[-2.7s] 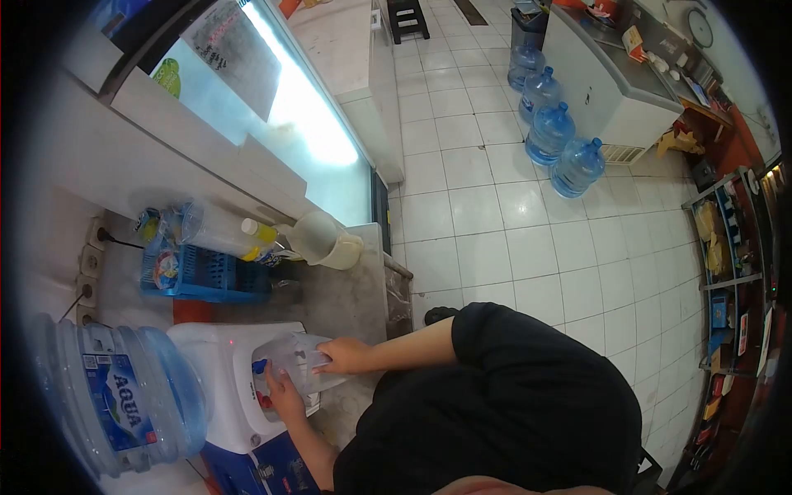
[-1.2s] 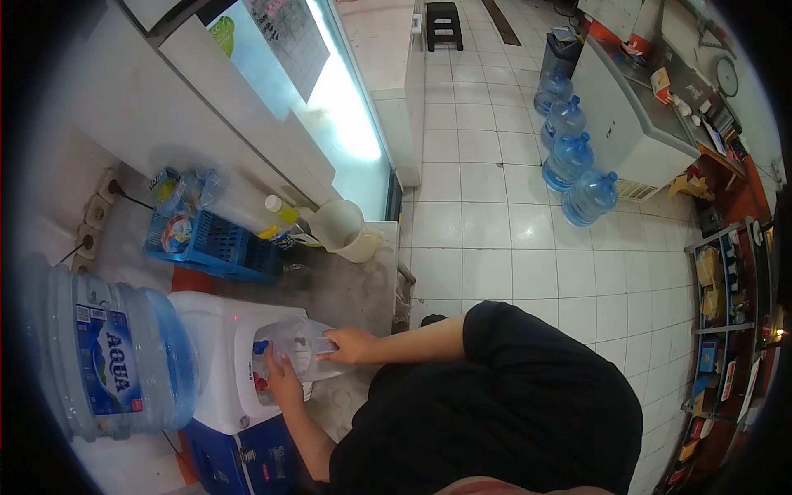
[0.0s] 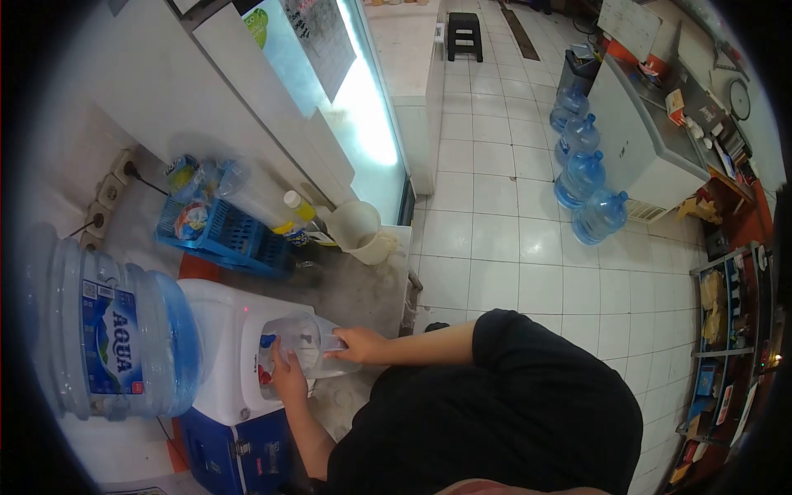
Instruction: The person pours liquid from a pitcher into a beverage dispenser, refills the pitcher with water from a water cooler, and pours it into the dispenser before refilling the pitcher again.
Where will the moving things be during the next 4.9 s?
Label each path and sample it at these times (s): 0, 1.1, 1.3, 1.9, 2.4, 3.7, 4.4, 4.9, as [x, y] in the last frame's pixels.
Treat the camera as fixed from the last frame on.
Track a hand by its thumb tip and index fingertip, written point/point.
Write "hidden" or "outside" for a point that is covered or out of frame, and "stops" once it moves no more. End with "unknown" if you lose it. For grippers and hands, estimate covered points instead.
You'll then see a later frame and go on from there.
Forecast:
right hand: [325, 357]/[342, 344] [338, 350]/[346, 339] stops

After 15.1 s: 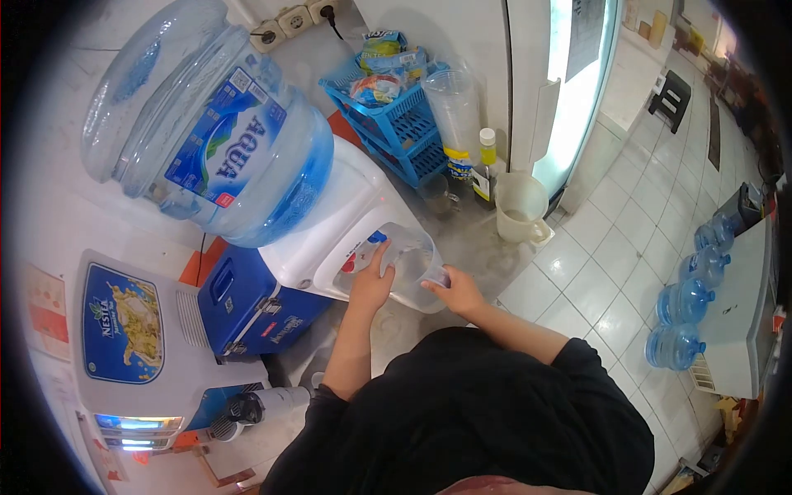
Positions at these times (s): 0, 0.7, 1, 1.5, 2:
clear plastic pitcher: [412, 269] [423, 265] [428, 262] [457, 263] hidden
left hand: [392, 266]/[385, 240] [410, 302]/[393, 277] [404, 378]/[381, 362] outside outside
right hand: [425, 283]/[439, 279] [447, 284]/[454, 276] [456, 281]/[463, 270] [464, 270]/[479, 245] [367, 388]/[371, 375]

